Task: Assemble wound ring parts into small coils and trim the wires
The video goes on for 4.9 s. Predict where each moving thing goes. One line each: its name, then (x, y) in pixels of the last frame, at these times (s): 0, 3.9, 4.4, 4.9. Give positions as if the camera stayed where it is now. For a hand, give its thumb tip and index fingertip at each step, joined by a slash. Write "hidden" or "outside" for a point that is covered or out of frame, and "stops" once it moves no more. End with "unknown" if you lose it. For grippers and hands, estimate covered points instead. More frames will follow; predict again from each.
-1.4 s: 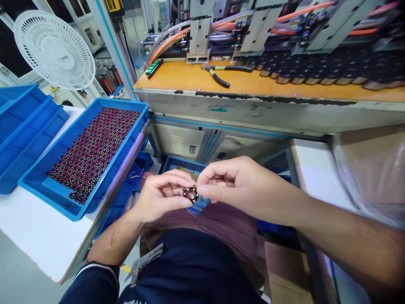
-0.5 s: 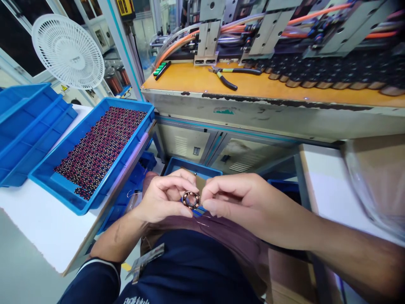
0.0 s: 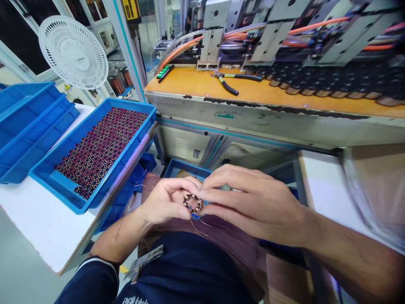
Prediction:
copper-wound metal ring: (193, 203) hidden hidden (188, 194)

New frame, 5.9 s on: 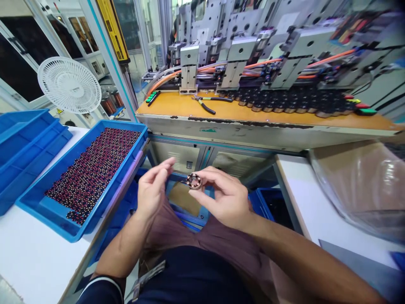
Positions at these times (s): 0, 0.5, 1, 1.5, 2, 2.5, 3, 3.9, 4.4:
copper-wound metal ring: (194, 181) (193, 189) (193, 191) (188, 194) (175, 188) (147, 186) (166, 181) (165, 185) (166, 188)
green and black cutting pliers: (206, 103) (206, 103) (206, 103) (206, 103) (206, 103) (203, 109) (205, 209) (193, 211) (195, 208)
left hand: (164, 173)/(169, 168) (198, 199)/(196, 184) (194, 202)/(194, 187) (191, 202)/(196, 191) (174, 198)/(178, 192) (150, 196)/(149, 189) (169, 191)/(169, 185) (167, 194)/(168, 188) (168, 200)/(169, 192)
right hand: (192, 189)/(192, 178) (196, 196)/(195, 190) (202, 192)/(204, 199) (205, 198)/(198, 193) (200, 130)/(202, 131) (198, 117)/(209, 112) (210, 229)/(197, 200) (198, 234)/(183, 202) (198, 230)/(185, 198)

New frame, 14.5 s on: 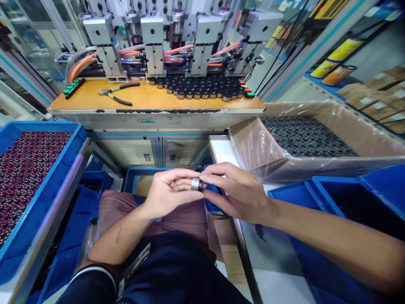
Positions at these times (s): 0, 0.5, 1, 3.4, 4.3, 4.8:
copper-wound metal ring: (195, 184) (195, 184) (195, 185) (162, 163) (155, 182) (155, 183)
left hand: (203, 202)/(198, 176) (204, 201)/(199, 177) (204, 201)/(198, 177) (171, 175)/(171, 156) (168, 195)/(162, 172) (165, 198)/(162, 174)

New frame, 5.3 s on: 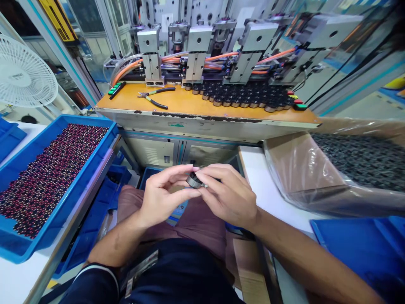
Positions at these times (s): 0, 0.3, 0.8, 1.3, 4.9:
left hand: (202, 196)/(197, 171) (194, 196)/(195, 181) (193, 185)/(191, 170) (195, 193)/(194, 177) (354, 149)/(367, 145)

